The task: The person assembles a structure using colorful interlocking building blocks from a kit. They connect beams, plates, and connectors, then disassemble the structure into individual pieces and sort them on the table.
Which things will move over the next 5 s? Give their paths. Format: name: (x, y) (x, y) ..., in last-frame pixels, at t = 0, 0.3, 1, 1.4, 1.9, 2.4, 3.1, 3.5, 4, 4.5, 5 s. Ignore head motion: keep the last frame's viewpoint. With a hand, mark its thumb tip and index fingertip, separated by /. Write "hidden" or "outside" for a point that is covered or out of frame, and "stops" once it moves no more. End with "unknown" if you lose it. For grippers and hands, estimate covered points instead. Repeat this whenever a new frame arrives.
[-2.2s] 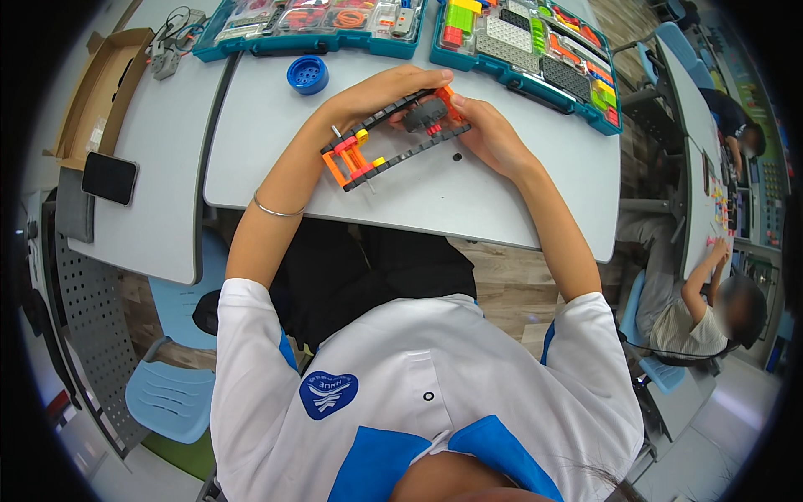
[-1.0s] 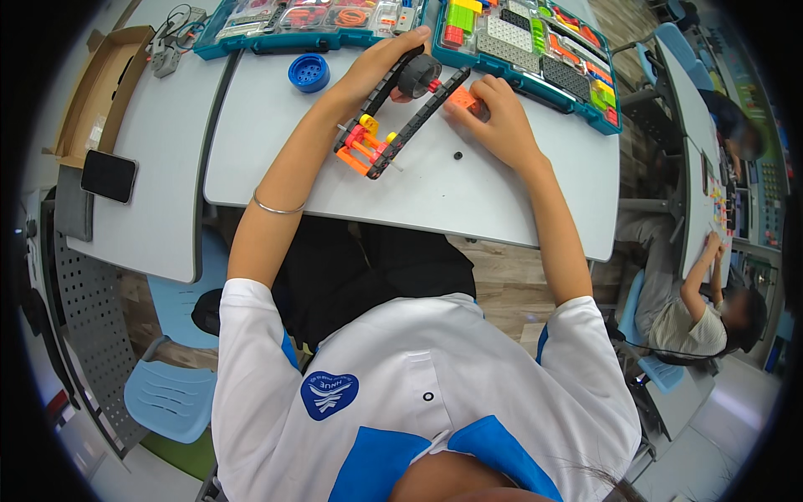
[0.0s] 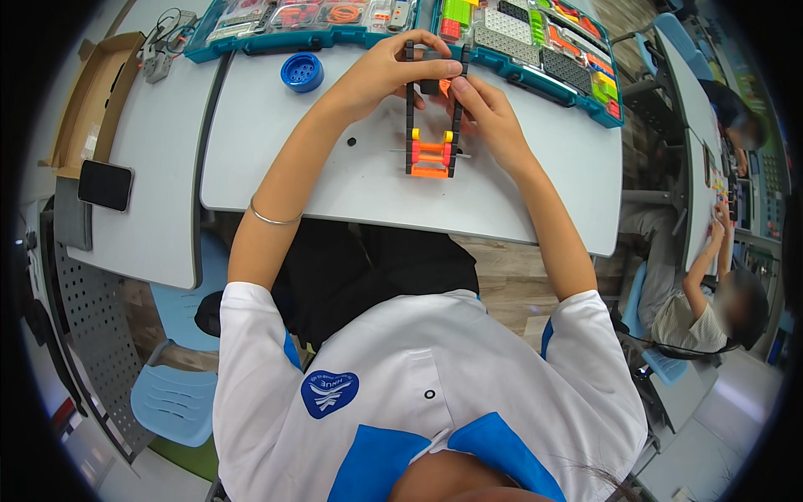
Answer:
black perforated beam: (410, 110) (415, 119) (430, 107) (424, 114) (437, 128) (437, 124) (438, 119) (435, 115) (435, 122) (432, 128) (430, 129)
black beam with orange connectors: (457, 115) (462, 119) (477, 111) (471, 115) (486, 121) (482, 110) (485, 111) (483, 107) (483, 115) stops
gray wheel with axle: (430, 75) (423, 79) (452, 67) (439, 72) (444, 87) (440, 81) (447, 74) (447, 69) (443, 79) (437, 84) (436, 87)
yellow angled connector: (415, 134) (424, 142) (438, 131) (435, 136) (453, 151) (454, 142) (452, 140) (449, 136) (452, 144) (451, 150) (449, 152)
yellow angled connector: (448, 136) (456, 141) (468, 132) (464, 137) (484, 145) (482, 138) (481, 141) (477, 137) (478, 145) stops
left hand: (451, 68)/(446, 64) (443, 69)/(439, 69) (439, 55)/(443, 55) (431, 64)/(441, 67) (429, 78)/(435, 89) (425, 78)/(444, 83) (430, 65)/(453, 73) (429, 62)/(440, 72) (429, 82)/(423, 80) (424, 85)/(415, 90) (424, 88)/(422, 93)
right hand: (452, 82)/(436, 97) (455, 84)/(434, 96) (478, 72)/(464, 101) (468, 77)/(453, 99) (471, 79)/(463, 107) (482, 74)/(459, 88) (486, 72)/(463, 81) (488, 71)/(466, 82) (483, 80)/(456, 81) (479, 83)/(459, 90) (477, 83)/(456, 91)

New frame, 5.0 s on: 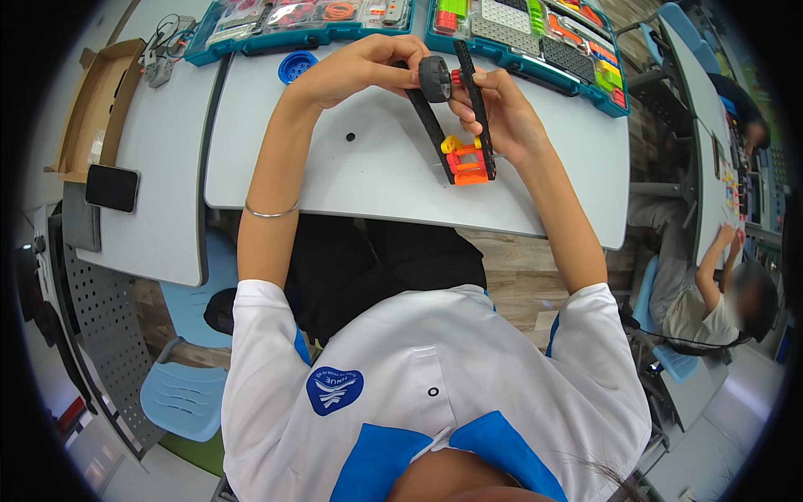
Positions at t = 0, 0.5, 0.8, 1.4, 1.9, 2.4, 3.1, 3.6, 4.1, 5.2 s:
black perforated beam: (429, 122) (429, 119) (439, 112) (437, 118) (444, 111) (433, 122) (436, 134) (442, 130) (440, 129) (479, 83)
black beam with orange connectors: (479, 110) (480, 106) (487, 101) (488, 111) (492, 106) (481, 115) (484, 123) (489, 123) (483, 120) (525, 90)
gray wheel with axle: (434, 79) (434, 71) (445, 64) (446, 75) (450, 66) (437, 70) (426, 78) (431, 84) (428, 75) (398, 63)
yellow angled connector: (449, 144) (448, 141) (456, 134) (455, 141) (457, 136) (448, 143) (452, 152) (464, 152) (463, 153) (486, 107)
yellow angled connector: (477, 142) (478, 137) (485, 132) (486, 141) (490, 133) (479, 140) (482, 146) (490, 141) (486, 146) (517, 112)
left hand: (421, 81)/(420, 86) (419, 69)/(423, 75) (428, 58)/(446, 61) (435, 72)/(418, 79) (440, 55)/(438, 56) (456, 87)/(453, 65) (451, 81)/(441, 70) (449, 62)/(445, 68) (434, 46)/(440, 62) (422, 28)/(411, 8)
right hand: (475, 74)/(454, 82) (480, 64)/(460, 85) (489, 59)/(465, 79) (485, 55)/(468, 91) (489, 51)/(472, 86) (478, 58)/(455, 87) (460, 76)/(443, 88) (463, 71)/(470, 107) (455, 83)/(464, 112) (529, 44)/(524, 75)

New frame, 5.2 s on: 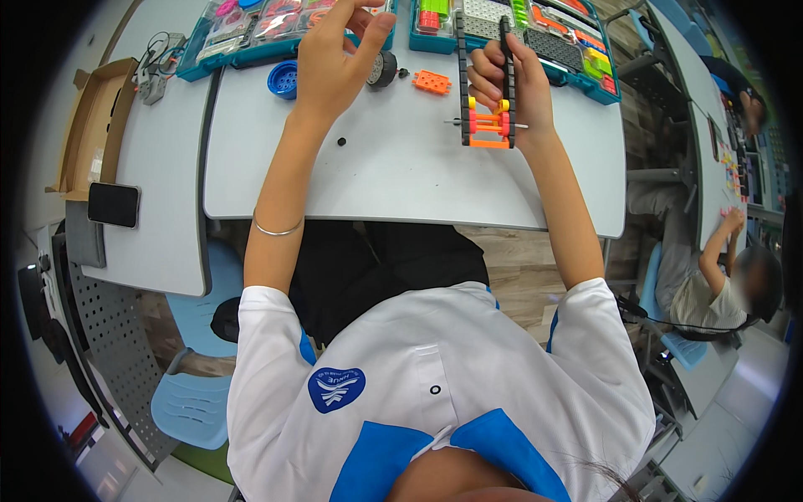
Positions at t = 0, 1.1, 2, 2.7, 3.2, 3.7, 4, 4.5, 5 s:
black perforated beam: (463, 79) (435, 23) (441, 36) (480, 91) (467, 139) (458, 139) (457, 141) (464, 141) (494, 118)
black beam with orange connectors: (509, 83) (476, 44) (490, 55) (525, 84) (510, 114) (507, 116) (508, 120) (509, 114) (547, 110)
yellow angled connector: (472, 103) (427, 50) hidden (440, 44) (447, 100) (445, 102) (439, 102) (440, 100) (469, 63)
yellow angled connector: (503, 105) (455, 56) (450, 75) (467, 39) (465, 70) (467, 76) (464, 78) (465, 77) (500, 52)
thin orange pin: hidden hidden hidden (451, 30) (445, 63) (441, 65) (433, 68) (420, 72) (408, 77)
left hand: (401, 30)/(390, 11) (420, 41)/(446, 51) (442, 66)/(436, 50) (427, 45)/(443, 35) (447, 74)/(452, 86) (441, 73)/(452, 85) (446, 67)/(449, 87) (441, 63)/(450, 70) (422, 81)/(421, 71)
right hand: (510, 37)/(507, 68) (463, 70)/(452, 51) (438, 87)/(444, 61) (462, 75)/(472, 61) (456, 73)/(467, 58) (454, 75)/(463, 62) (450, 80)/(461, 67) (450, 77)/(464, 65) (487, 55)/(498, 46)

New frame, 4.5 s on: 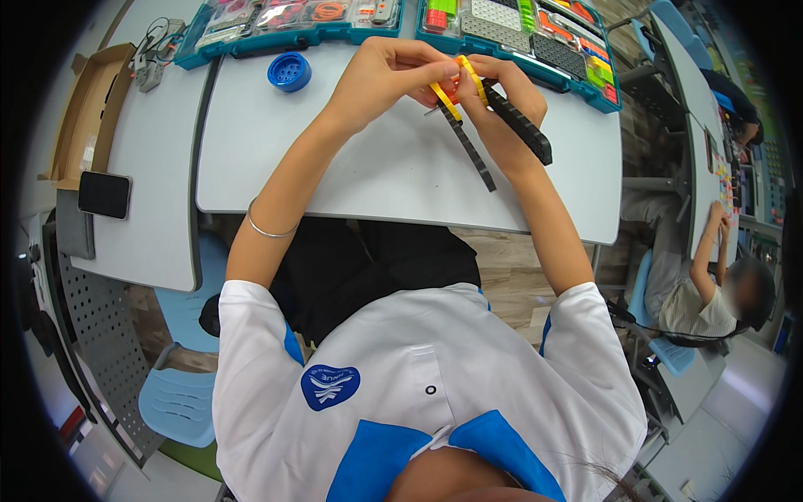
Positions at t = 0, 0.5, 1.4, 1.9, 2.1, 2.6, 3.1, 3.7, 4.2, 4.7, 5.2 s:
black perforated beam: (467, 143) (498, 122) (471, 127) (434, 106) (420, 111) (407, 116) (409, 117) (420, 127) (422, 123) (435, 106) (423, 109)
black beam with orange connectors: (514, 119) (552, 117) (522, 124) (483, 108) (469, 116) (457, 117) (453, 124) (460, 134) (462, 127) (476, 114) (463, 116)
yellow angled connector: (445, 100) (480, 66) (465, 68) (441, 55) (441, 64) (434, 62) (449, 71) (460, 92) (440, 78) (448, 101) (448, 101)
yellow angled connector: (473, 79) (510, 57) (499, 60) (472, 54) (469, 68) (462, 69) (466, 77) (461, 95) (446, 76) (445, 127) (445, 127)
left hand: (450, 64)/(457, 70) (427, 80)/(427, 70) (459, 67)/(477, 68) (436, 60)/(454, 53) (440, 69)/(459, 54) (439, 87)/(454, 41) (437, 60)/(458, 44) (457, 76)/(461, 62) (462, 83)/(456, 59) (450, 65)/(438, 56) (445, 59)/(445, 59)
right hand: (458, 78)/(473, 67) (496, 59)/(508, 50) (478, 68)/(503, 54) (451, 95)/(463, 39) (448, 100)/(454, 49) (474, 99)/(463, 36) (468, 90)/(461, 40) (458, 96)/(463, 61) (459, 83)/(461, 58) (480, 68)/(480, 47) (467, 72)/(475, 41)

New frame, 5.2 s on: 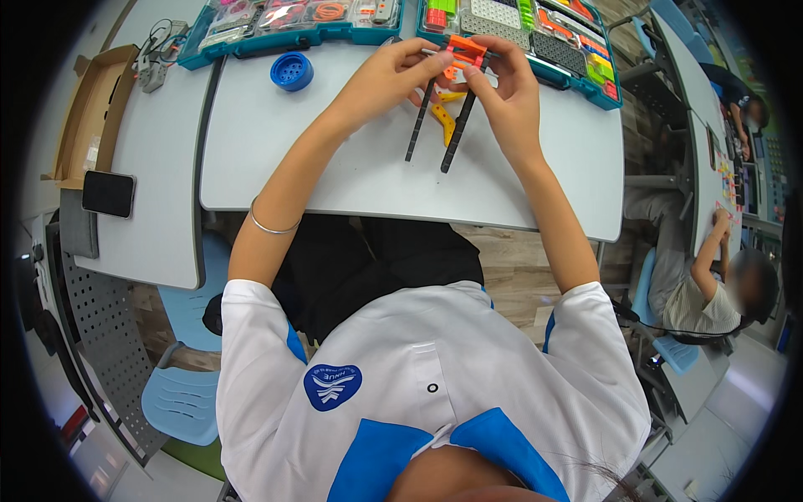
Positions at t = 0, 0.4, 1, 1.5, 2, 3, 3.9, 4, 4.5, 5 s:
black perforated beam: (424, 107) (399, 118) (403, 113) (401, 116) (398, 87) (405, 90) (428, 88) (427, 86) (428, 74) (404, 67)
black beam with orange connectors: (464, 113) (446, 130) (455, 129) (454, 130) (464, 132) (478, 126) stops
small red plate: hidden hidden hidden hidden (436, 45) hidden hidden hidden hidden (464, 68)
left hand: (445, 57)/(445, 57) (457, 64)/(461, 80) (458, 60)/(463, 76) (457, 57)/(467, 76) (427, 29)/(447, 58) (447, 68)/(442, 72) (455, 78)/(462, 83) (452, 79)/(458, 88) (457, 72)/(461, 70) (429, 39)/(444, 48)
right hand: (467, 69)/(474, 39) (470, 62)/(454, 69) (470, 58)/(458, 59) (475, 60)/(459, 58) (491, 54)/(474, 52) (494, 54)/(488, 50) (463, 69)/(459, 71) (465, 69)/(461, 73) (467, 66)/(460, 68) (473, 62)/(462, 62)

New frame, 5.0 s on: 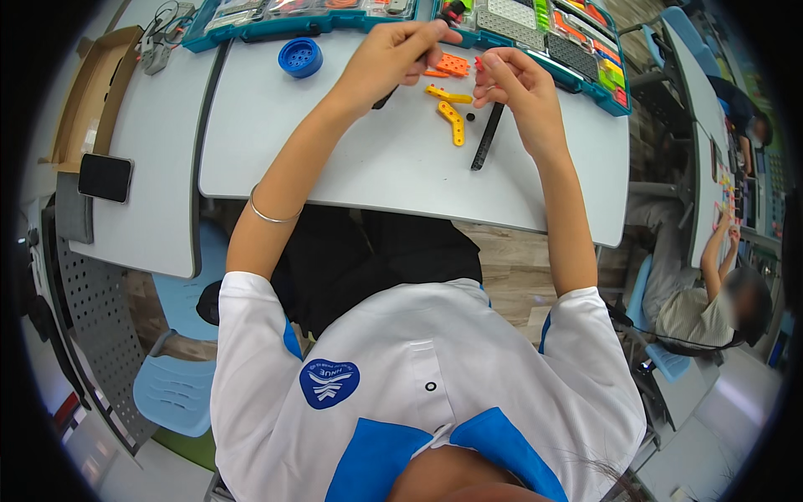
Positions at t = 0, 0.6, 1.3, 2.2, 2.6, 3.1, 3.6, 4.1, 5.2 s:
black perforated beam: (417, 59) (432, 51) (439, 68) (443, 59) (418, 44) (379, 54) (336, 66) (378, 97) (367, 129)
black beam with orange connectors: (492, 124) (492, 124) (492, 124) (492, 124) (493, 119) (488, 121) (483, 117) (471, 118) (426, 161)
small red plate: (479, 64) (471, 85) (470, 83) (470, 83) (470, 83) (470, 83) (470, 83) (470, 83) hidden
left hand: (445, 33)/(458, 43) (460, 51)/(457, 50) (471, 71)/(473, 72) (465, 62)/(476, 35) (439, 34)/(435, 25) (388, 4)/(404, 7) (332, 7)/(350, 12) (384, 50)/(376, 54) (429, 83)/(436, 92)
right hand: (488, 59)/(476, 58) (474, 86)/(480, 65) (486, 68)/(490, 65) (475, 71)/(482, 63) (497, 73)/(507, 60) (486, 83)/(496, 61) (481, 80)/(493, 58) (468, 80)/(477, 52) (451, 96)/(439, 72)

